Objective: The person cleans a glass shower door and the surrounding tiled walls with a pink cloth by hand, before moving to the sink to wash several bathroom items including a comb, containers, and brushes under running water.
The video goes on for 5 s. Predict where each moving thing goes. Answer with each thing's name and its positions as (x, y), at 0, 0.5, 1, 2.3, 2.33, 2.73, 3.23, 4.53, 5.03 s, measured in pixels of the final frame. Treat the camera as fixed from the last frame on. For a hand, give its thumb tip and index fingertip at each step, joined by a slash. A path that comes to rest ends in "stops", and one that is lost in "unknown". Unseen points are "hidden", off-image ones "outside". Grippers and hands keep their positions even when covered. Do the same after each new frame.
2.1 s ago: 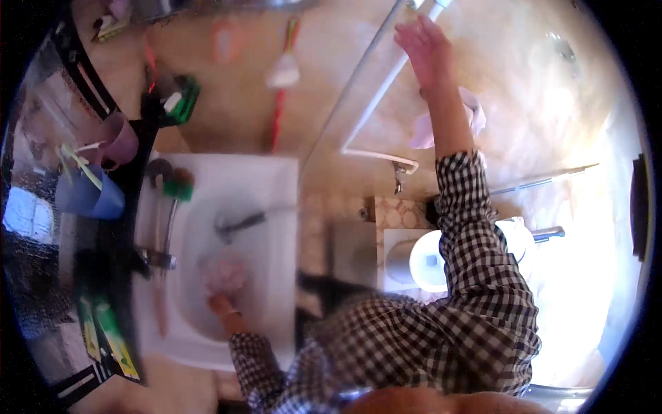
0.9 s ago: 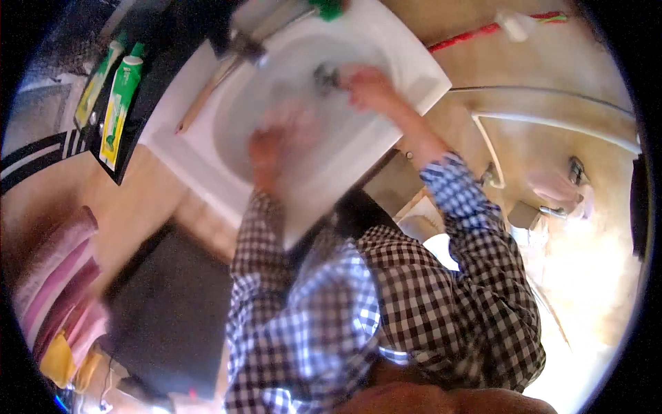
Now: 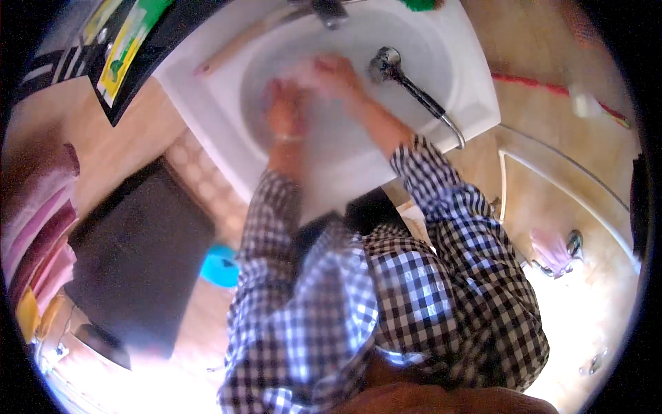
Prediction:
pink cloth: (306, 76) (342, 69) (338, 81) (343, 73) (336, 74) (346, 65) (335, 79) (351, 79) (354, 75)
left hand: (294, 82)/(299, 72) (326, 90)/(322, 79) (327, 89)/(327, 82) (329, 99)/(325, 92) (323, 98)/(319, 92) (325, 81)/(319, 77) (327, 85)/(318, 78) (345, 94)/(323, 66) (334, 94)/(323, 72)
right hand: (322, 75)/(325, 72) (357, 54)/(358, 49) (345, 50)/(352, 45) (368, 46)/(371, 30) (363, 42)/(369, 25) (355, 46)/(357, 30) (348, 68)/(349, 56) (340, 79)/(341, 69) (384, 66)/(378, 60)

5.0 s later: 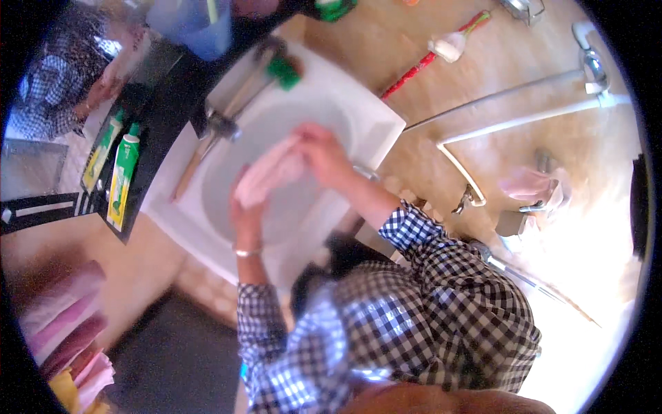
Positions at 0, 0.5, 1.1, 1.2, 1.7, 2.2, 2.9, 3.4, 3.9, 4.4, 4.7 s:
pink cloth: (271, 168) (253, 199) (240, 190) (241, 188) (264, 177) (291, 165) (447, 16) (256, 179) stops
steel mug: hidden hidden outside outside outside outside outside outside outside outside (255, 191)
black-handled razor: hidden hidden hidden hidden hidden hidden hidden hidden outside (286, 146) (259, 193)
left hand: (262, 190)/(249, 174) (231, 195)/(240, 178) (263, 188)/(249, 180) (264, 187)/(248, 178) (256, 201)/(246, 193) (247, 205)/(242, 198) (249, 212)/(248, 209) (247, 218)/(244, 210) (256, 229)/(256, 224) (248, 236)/(244, 230) (238, 229)/(236, 212)
right hand: (289, 150)/(284, 147) (288, 180)/(271, 184) (278, 219)/(271, 221) (275, 219)/(274, 222) (268, 227)/(259, 221) (308, 166)/(311, 174) (472, 46)/(466, 36) (395, 82)/(389, 65) outside (402, 15)/outside (291, 192)/(288, 191)

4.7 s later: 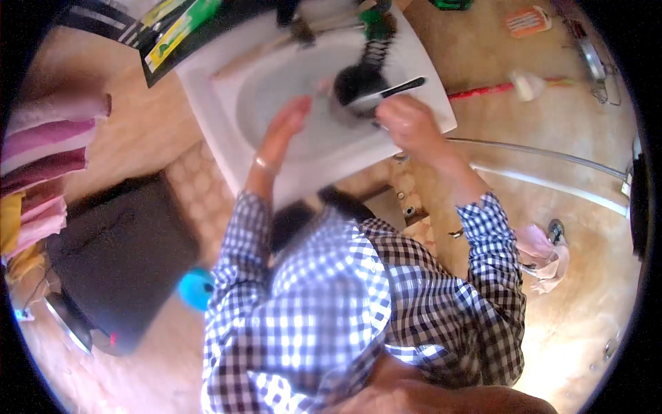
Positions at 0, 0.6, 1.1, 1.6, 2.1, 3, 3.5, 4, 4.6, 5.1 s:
steel mug: (359, 91) (327, 130) (335, 132) (335, 136) (330, 124) (326, 84) (367, 89) (365, 103) (282, 177) (282, 177)
black comb: (379, 43) (347, 95) (340, 91) (333, 97) (249, 105) (220, 74) (195, 76) stops
black-handled razor: (393, 90) (354, 110) (356, 105) (354, 107) (291, 97) stops
left hand: (303, 117)/(306, 102) (336, 127)/(335, 92) (335, 120)/(339, 92) (355, 127)/(346, 93) (240, 88)/(240, 87) (218, 53)/(167, 68) (238, 74)/(205, 68) (308, 139)/(307, 128) (291, 222)/(280, 205) (285, 228)/(272, 216)
right hand: (392, 117)/(390, 113) (350, 142)/(348, 142) (354, 139)/(346, 136) (355, 143)/(348, 140) (354, 138)/(352, 135) (341, 111)/(341, 105) (383, 92)/(382, 90) (376, 100)/(378, 100) outside outside

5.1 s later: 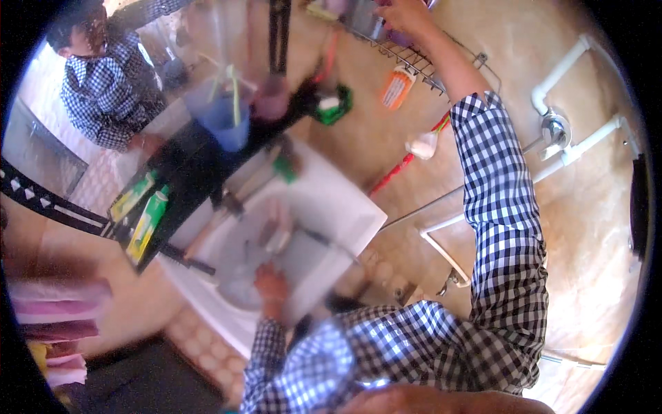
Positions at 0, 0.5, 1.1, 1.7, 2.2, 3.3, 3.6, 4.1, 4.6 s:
steel mug: (366, 19) (366, 8) (362, 15) (357, 16) (340, 11) (282, 215) (285, 212) (294, 217) (284, 218)
pair of teal and gold tubes: hidden hidden hidden outside (372, 2) (324, 225) (337, 198) (338, 261) (338, 261)
white and dark green tube: hidden hidden hidden outside outside (277, 182) (290, 179) (304, 177) (307, 180)
left hand: (282, 273)/(271, 263) (276, 279)/(267, 270) (270, 264)/(263, 256) (345, 42)/(318, 11) (358, 34)/outside (292, 231)/(264, 204) (290, 228)/(270, 199) (297, 235)/(278, 203) (288, 238)/(263, 209)
right hand: (384, 7)/(382, 2) outside (388, 8)/(386, 8) outside outside (350, 148)/(351, 140) (352, 146)/(362, 139) (300, 200)/(299, 175) (314, 198)/(319, 172)

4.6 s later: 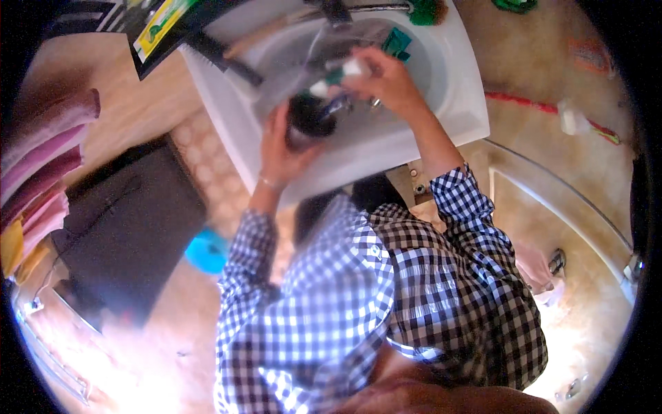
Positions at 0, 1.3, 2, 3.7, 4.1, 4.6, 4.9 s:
steel mug: (311, 118) (278, 106) (232, 69) (251, 56) (263, 90) stops
white and dark green tube: (337, 78) outside hidden (315, 2) stops
blue toothbrush: (333, 106) (298, 128) stops
left hand: (317, 146)/(288, 100) (309, 117)/(288, 68) (252, 86)/(204, 44) (257, 47)/(223, 39) (250, 77)/(232, 72) (263, 122)/(251, 111) (265, 120)/(255, 111)
right hand: (348, 82)/(352, 57) outside outside unknown

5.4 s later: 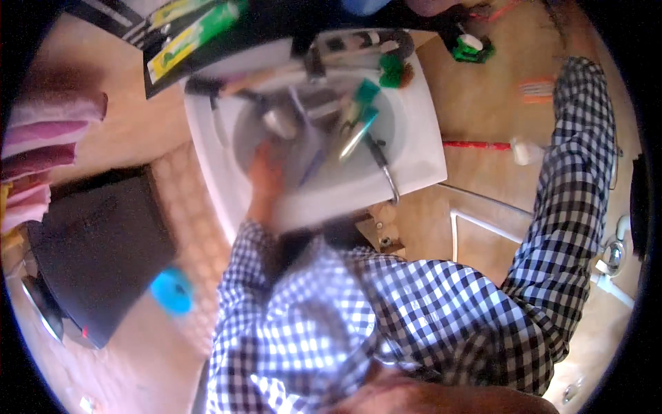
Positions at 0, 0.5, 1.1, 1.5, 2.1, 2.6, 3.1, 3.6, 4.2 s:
small pink bottle: hidden hidden (373, 74) (334, 99) stops
small yellowish bottle: hidden hidden hidden hidden hidden (450, 45) (350, 133) hidden hidden
round silver tin: (602, 128) (602, 128) (602, 128) (602, 128) (602, 128) (602, 128) (586, 103) (454, 114) (387, 131)
left hand: (281, 155)/(273, 141) (282, 159)/(276, 143) (295, 132)/(283, 112) (306, 121)/(297, 113) (294, 142)/(286, 124) (312, 146)/(303, 130) (313, 140)/(308, 123) (377, 136)/(377, 128) (397, 154)/(382, 111)

